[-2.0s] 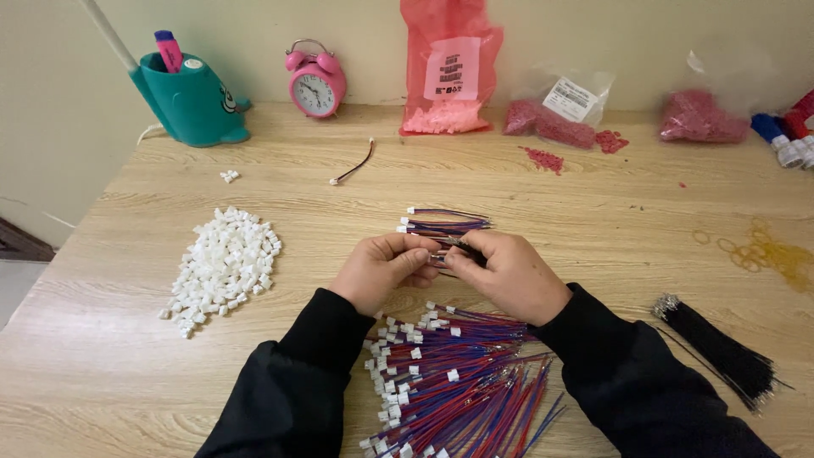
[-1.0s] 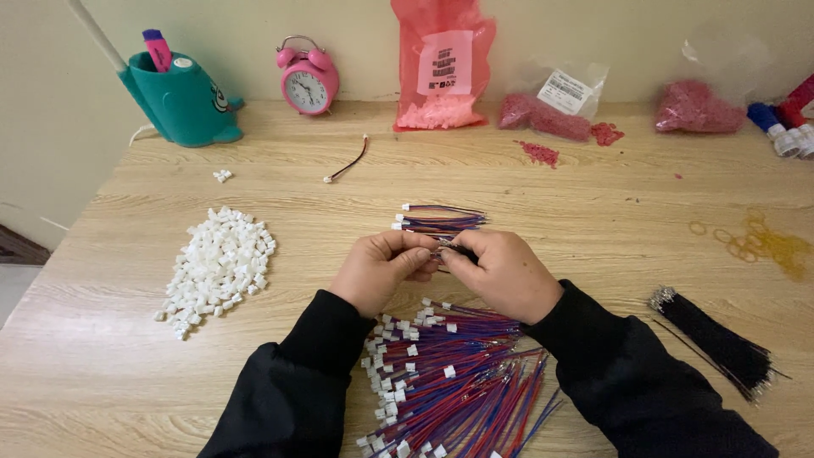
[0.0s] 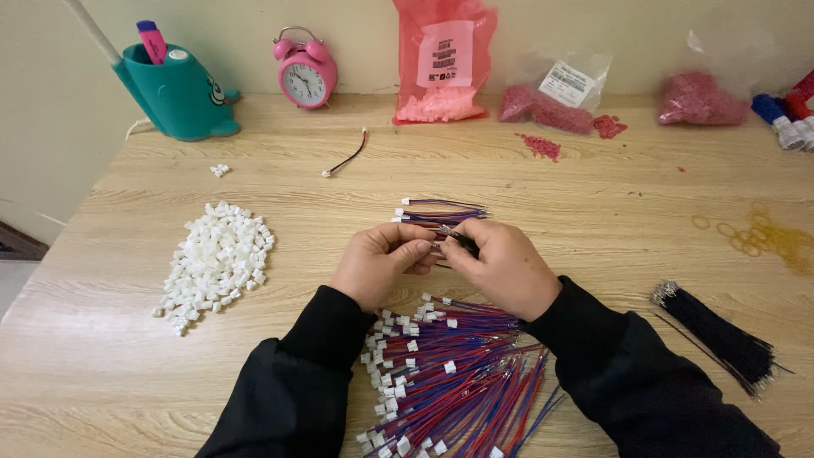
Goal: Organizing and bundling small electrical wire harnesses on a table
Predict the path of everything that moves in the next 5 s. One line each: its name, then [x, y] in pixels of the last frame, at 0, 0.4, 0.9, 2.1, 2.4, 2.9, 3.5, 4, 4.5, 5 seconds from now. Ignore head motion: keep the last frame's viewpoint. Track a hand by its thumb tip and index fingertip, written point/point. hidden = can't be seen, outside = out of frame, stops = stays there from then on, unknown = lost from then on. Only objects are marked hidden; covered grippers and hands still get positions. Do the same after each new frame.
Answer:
small bunch of black wires: [464, 242] [464, 243] [465, 239] [518, 198] [480, 243] [441, 225] [463, 218] [457, 221] [463, 216] [458, 222]
left hand: [428, 244]/[432, 234] [425, 244]/[432, 235] [423, 242]/[430, 234] [434, 269]/[440, 241] [445, 291]/[444, 285] [441, 283]/[442, 288] [429, 233]/[431, 224] [426, 227]/[426, 222] [413, 227]/[421, 223] [416, 225]/[424, 220]
right hand: [445, 246]/[449, 248] [446, 247]/[450, 245] [447, 245]/[452, 245] [507, 202]/[498, 207] [464, 244]/[473, 259] [434, 236]/[443, 246] [445, 226]/[453, 235] [440, 229]/[447, 241] [442, 221]/[440, 220] [443, 229]/[441, 225]

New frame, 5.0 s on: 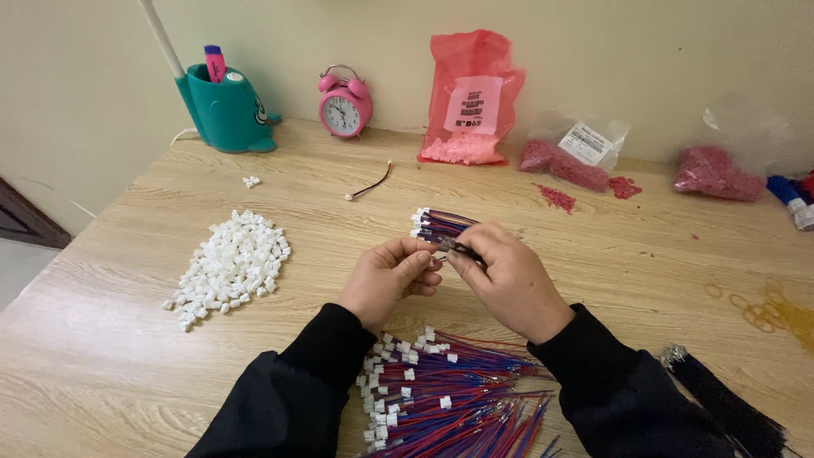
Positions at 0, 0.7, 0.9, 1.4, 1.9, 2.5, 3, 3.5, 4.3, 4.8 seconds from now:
small bunch of black wires: [468, 253] [472, 247] [481, 247] [465, 261] [462, 264] [461, 266] [498, 229] [472, 234] [461, 268] [468, 256]
red and blue wire harness with white connector: [441, 257] [439, 259] [443, 263] [441, 267] [440, 267] [441, 269] [460, 275] [449, 259] hidden hidden
red and blue wire harness with white connector: hidden hidden hidden hidden hidden hidden hidden [473, 338] [442, 288] [441, 263]
left hand: [427, 254]/[434, 250] [425, 260]/[426, 246] [427, 263]/[426, 245] [430, 266]/[430, 245] [433, 267]/[430, 247] [437, 268]/[434, 249] [423, 269]/[425, 256] [427, 335]/[442, 325] [431, 290]/[436, 283] [432, 269]/[433, 260]
right hand: [452, 258]/[451, 254] [456, 250]/[449, 256] [455, 246]/[451, 243] [452, 267]/[454, 265] [452, 268]/[454, 265] [450, 271]/[450, 268] [483, 228]/[475, 229] [465, 240]/[467, 246] [448, 273]/[448, 280] [453, 261]/[451, 268]

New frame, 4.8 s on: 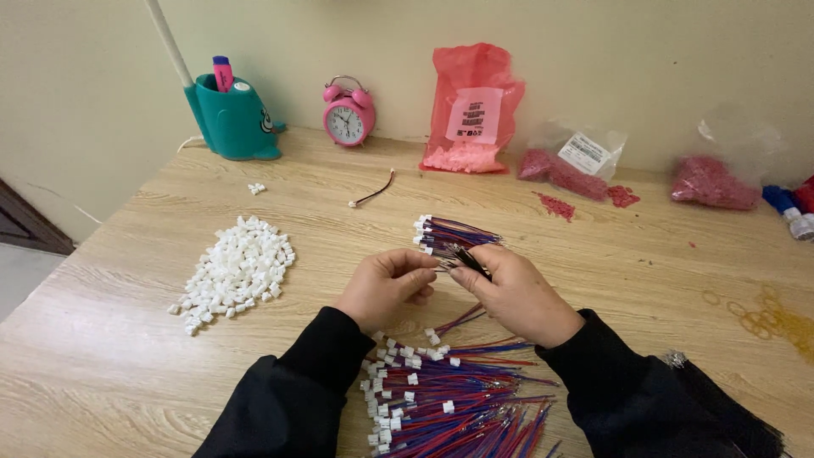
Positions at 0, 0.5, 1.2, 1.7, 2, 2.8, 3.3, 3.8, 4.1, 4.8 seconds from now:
small bunch of black wires: [471, 262] [465, 263] [476, 261] [473, 268] [476, 263] [497, 238] [460, 303] [471, 273] [472, 267] [478, 260]
red and blue wire harness with white connector: [444, 268] [445, 270] [442, 266] [443, 272] [443, 272] [461, 269] [458, 268] hidden hidden hidden
red and blue wire harness with white connector: [460, 319] [460, 319] [460, 319] [460, 319] [460, 319] [460, 319] [451, 317] [463, 304] [468, 299] [470, 293]
left hand: [434, 275]/[436, 266] [438, 273]/[438, 267] [426, 268]/[431, 258] [430, 271]/[439, 264] [431, 272]/[440, 265] [421, 261]/[425, 252] [430, 279]/[437, 260] [438, 281]/[442, 273] [438, 275]/[445, 268] [442, 270]/[445, 270]
right hand: [456, 266]/[453, 273] [456, 273]/[454, 275] [456, 274]/[460, 271] [458, 279]/[460, 274] [456, 277]/[460, 275] [479, 231]/[474, 240] [457, 315]/[465, 307] [463, 283]/[461, 279] [461, 270]/[459, 279] [460, 264]/[458, 266]

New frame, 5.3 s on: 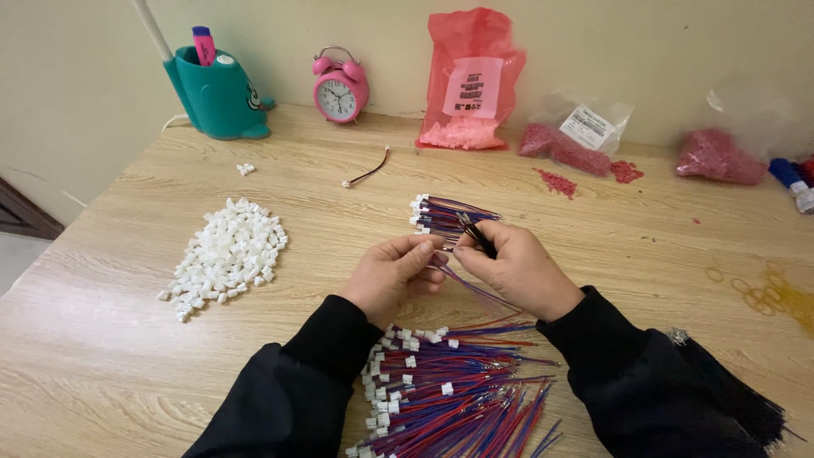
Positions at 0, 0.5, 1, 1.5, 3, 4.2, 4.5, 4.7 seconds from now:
small bunch of black wires: [480, 238] [474, 241] [473, 241] [465, 246] [473, 238] [470, 244] stops
red and blue wire harness with white connector: [473, 282] [456, 267] [450, 261] [448, 259] [452, 261] [444, 254] stops

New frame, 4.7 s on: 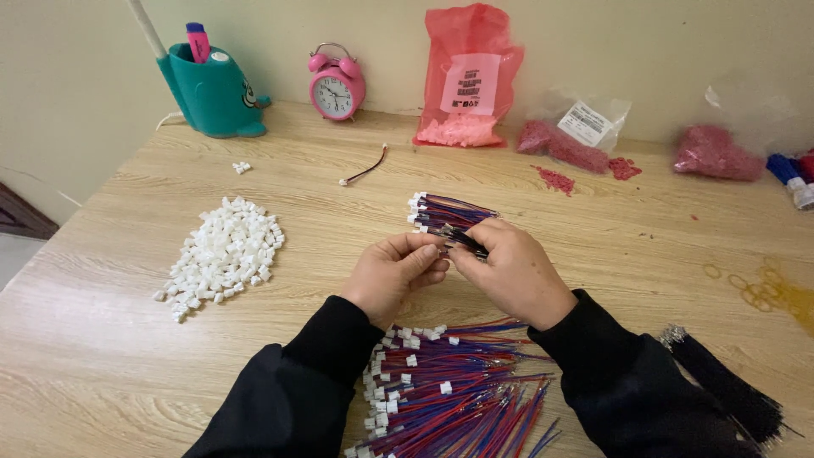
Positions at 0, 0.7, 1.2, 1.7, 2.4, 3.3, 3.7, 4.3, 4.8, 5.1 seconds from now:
small bunch of black wires: [469, 243] [486, 211] [460, 305] [473, 275] [467, 237] [469, 244] [465, 245] [469, 241] [463, 286] [470, 263]
red and blue wire harness with white connector: hidden hidden [456, 329] [459, 284] [466, 278] [463, 288] [461, 292] [432, 335] [382, 328] [398, 331]
red and blue wire harness with white connector: hidden hidden hidden [470, 307] [470, 307] [470, 307] [470, 307] [470, 307] [453, 309] [452, 273]
left hand: [435, 248]/[441, 242] [413, 241]/[418, 232] [435, 272]/[446, 253] [446, 269]/[461, 263] [431, 254]/[436, 247] [427, 253]/[434, 247] [425, 247]/[435, 241] [419, 257]/[431, 248] [415, 241]/[426, 245] [428, 248]/[431, 249]
right hand: [454, 252]/[462, 253] [475, 217]/[469, 229] [464, 331]/[474, 323] [472, 298]/[474, 292] [458, 246]/[459, 253] [449, 252]/[448, 249] [448, 249]/[446, 250] [451, 247]/[451, 252] [455, 308]/[455, 298] [457, 278]/[459, 272]

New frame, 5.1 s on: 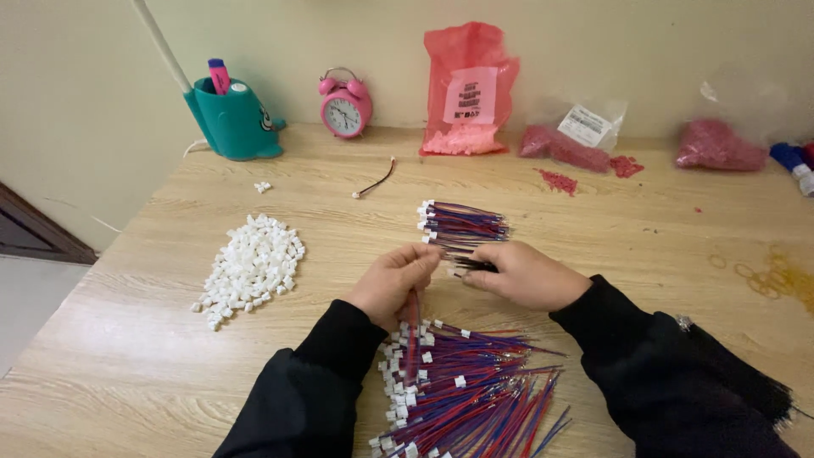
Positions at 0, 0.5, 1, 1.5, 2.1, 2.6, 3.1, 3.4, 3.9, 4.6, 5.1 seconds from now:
small bunch of black wires: [478, 265] [463, 240] [465, 247] [459, 244] [474, 248] [471, 248] [469, 252] [468, 243] [463, 255] [473, 241] [470, 241]
red and blue wire harness with white connector: [413, 331] [443, 331] [448, 322] [451, 324] [459, 304] [462, 297] [465, 295] [465, 290] [462, 283] [466, 290] [466, 297]
red and blue wire harness with white connector: [460, 274] [479, 290] [477, 283] [459, 272] [449, 258] stops
left hand: [437, 252]/[440, 253] [438, 252]/[445, 259] [440, 255]/[446, 251] [441, 251]/[445, 252] [435, 247]/[439, 255] [433, 246]/[440, 252] [440, 251]/[443, 258] [441, 247]/[444, 252] [429, 242]/[442, 236] [435, 252]/[442, 244] [440, 256]/[446, 247]
right hand: [467, 279]/[468, 274] [463, 247]/[463, 259] [461, 254]/[460, 256] [455, 252]/[455, 258] [454, 258]/[457, 258] [455, 255]/[458, 260] [452, 259]/[461, 263] [458, 247]/[456, 253] [432, 253]/[449, 274] [458, 251]/[459, 266] [464, 253]/[464, 263]

